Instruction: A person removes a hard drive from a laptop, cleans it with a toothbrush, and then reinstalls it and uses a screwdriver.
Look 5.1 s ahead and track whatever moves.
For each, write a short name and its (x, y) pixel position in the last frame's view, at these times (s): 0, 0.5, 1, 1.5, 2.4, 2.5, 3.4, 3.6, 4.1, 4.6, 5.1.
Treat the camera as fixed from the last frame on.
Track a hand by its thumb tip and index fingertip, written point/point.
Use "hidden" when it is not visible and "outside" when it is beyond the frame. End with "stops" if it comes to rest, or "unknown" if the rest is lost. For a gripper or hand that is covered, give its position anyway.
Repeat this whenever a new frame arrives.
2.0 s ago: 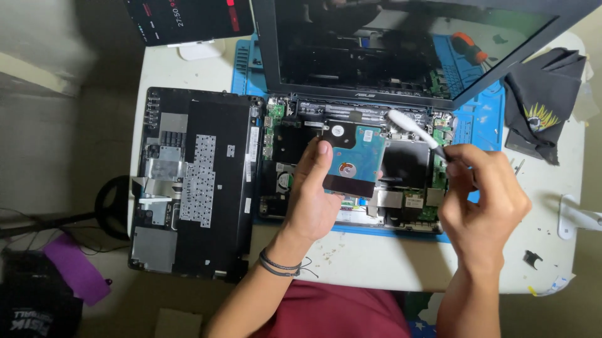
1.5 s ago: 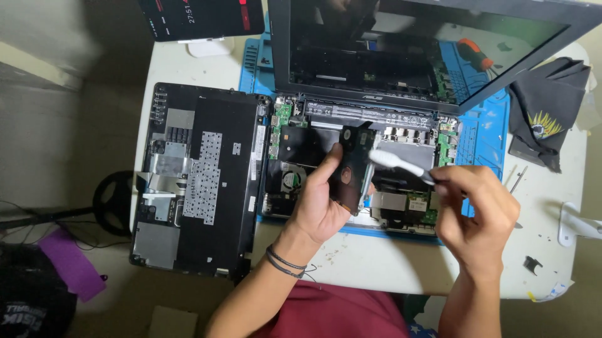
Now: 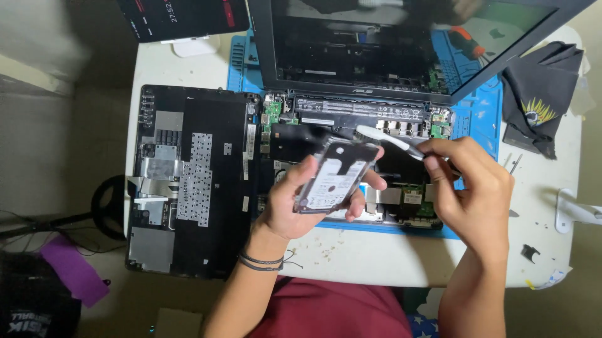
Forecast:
2.5-inch laptop hard drive: (337, 175) (293, 139) (376, 179) (410, 152) (410, 159) (405, 160) (399, 158) (399, 158) (400, 157) (398, 160) (395, 159)
white and gray toothbrush: (410, 150) (354, 199) (367, 197) (381, 196) stops
black precision screwdriver with blue cap: hidden (338, 169) hidden hidden (337, 163) (335, 163) (337, 165) (344, 168) (344, 188) (338, 187) (332, 190)
left hand: (312, 160)/(378, 153) (255, 130)/(312, 100) (357, 127)/(405, 170) (375, 122)/(377, 146) (327, 164)/(349, 168) (328, 163)/(347, 168) (339, 174)/(354, 171) (351, 179)/(364, 177) (376, 194)/(370, 194) (371, 199)/(362, 196) (363, 207)/(357, 203)
right hand: (434, 155)/(422, 156) (365, 201)/(363, 192) (408, 163)/(403, 150) (447, 147)/(446, 145) (446, 153)/(443, 158) (442, 153)/(437, 158) (428, 150)/(434, 143) (431, 150)/(435, 142) (435, 153)/(437, 138) (426, 160)/(432, 148) (430, 157)/(423, 150)

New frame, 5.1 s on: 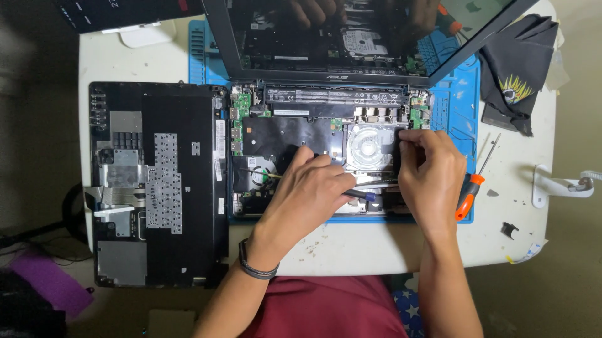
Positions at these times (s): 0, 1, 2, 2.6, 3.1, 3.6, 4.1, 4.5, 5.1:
2.5-inch laptop hard drive: (374, 147) (383, 151) (394, 149) (407, 155) (413, 165) stops
black precision screwdriver with blue cap: (311, 184) (315, 185) (332, 158) (337, 149) stops
left hand: (344, 199)/(338, 196) (356, 195)/(346, 196) (363, 160)/(372, 145) (367, 161)/(396, 137) (385, 142)/(418, 113) (391, 134)/(417, 120) (409, 129)/(409, 127) (408, 126)/(405, 128) (405, 125)/(402, 134)
right hand: (409, 143)/(403, 136) (413, 151)/(411, 141) (431, 136)/(430, 128) (427, 142)/(418, 134) (437, 140)/(420, 134) (432, 141)/(429, 133) (429, 139)/(432, 135) (425, 141)/(428, 141) (434, 158)/(436, 151)

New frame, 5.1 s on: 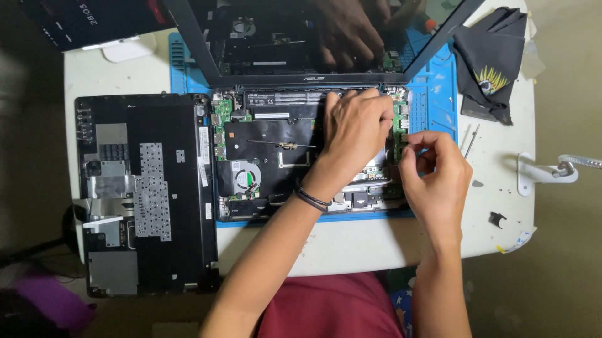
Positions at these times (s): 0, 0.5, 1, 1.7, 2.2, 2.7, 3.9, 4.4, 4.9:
left hand: (382, 121)/(379, 129) (382, 118)/(381, 130) (381, 116)/(382, 126) (381, 117)/(380, 128) (381, 120)/(393, 116) (383, 116)/(390, 121) (384, 122)/(388, 119) (389, 133)/(392, 117) (388, 143)/(393, 116)
right hand: (411, 151)/(411, 144) (413, 144)/(409, 140) (418, 141)/(413, 147) (417, 137)/(413, 138) (414, 139)/(406, 133) (406, 144)/(400, 138) (408, 143)/(402, 138) (409, 156)/(401, 147) (406, 162)/(397, 157)

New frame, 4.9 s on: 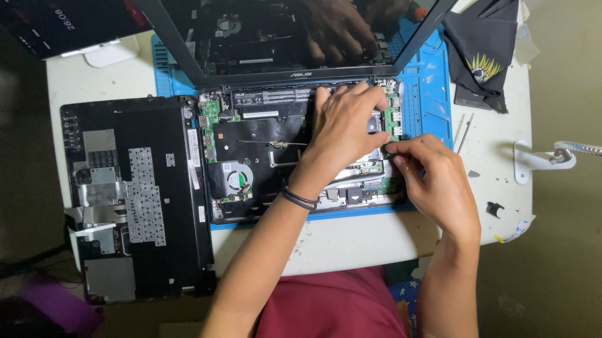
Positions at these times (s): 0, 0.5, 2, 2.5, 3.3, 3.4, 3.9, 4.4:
left hand: (381, 138)/(384, 109) (379, 142)/(384, 109) (375, 146)/(383, 114) (374, 166)/(376, 164) (361, 184)/(362, 186) stops
right hand: (399, 156)/(390, 151) (395, 156)/(397, 149) (398, 166)/(393, 163) (392, 173)/(386, 170) (386, 167)/(384, 171) (387, 168)/(383, 172) (382, 171)/(386, 171) (382, 172)/(385, 173)

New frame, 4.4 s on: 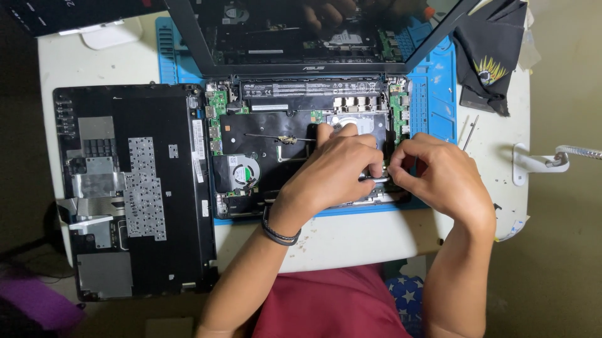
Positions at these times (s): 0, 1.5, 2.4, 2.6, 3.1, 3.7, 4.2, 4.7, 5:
black precision screwdriver with blue cap: (310, 140) (310, 140) (304, 139) (295, 138) (320, 141) (351, 128) (374, 136) (380, 146) (382, 141)
left hand: (369, 185)/(369, 180) (369, 185)/(369, 182) (365, 187)/(364, 179) (361, 185)/(361, 176) (291, 152)/(300, 133) (299, 136)/(305, 135) (337, 138)/(339, 145) (329, 153)/(332, 159) (323, 136)/(323, 149)
right hand: (393, 170)/(396, 172) (392, 169)/(393, 164) (391, 168)/(401, 173) (391, 167)/(402, 173) (361, 156)/(366, 138) (395, 124)/(396, 121) (433, 132)/(430, 127) (433, 135)/(430, 134) (445, 128)/(441, 126)

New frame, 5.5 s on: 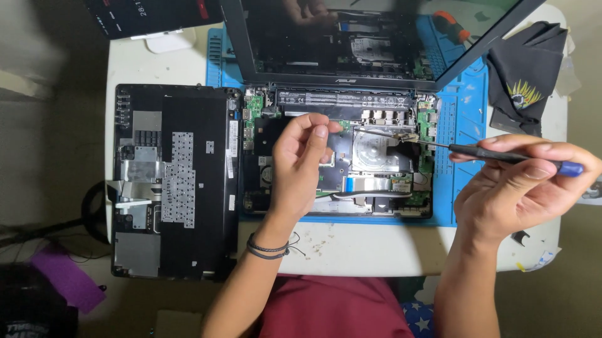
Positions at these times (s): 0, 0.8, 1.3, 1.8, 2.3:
black precision screwdriver with blue cap: (451, 147) (434, 148) (444, 142) (427, 133) (413, 121)
left hand: (321, 129)/(327, 123) (338, 135)/(342, 130) (351, 141)/(344, 111) (353, 151)/(357, 139) (352, 149)/(356, 142)
right hand: (544, 162)/(543, 151) (521, 162)/(521, 153) (528, 152)/(533, 148) (485, 136)/(496, 133) (467, 122)/(479, 97)

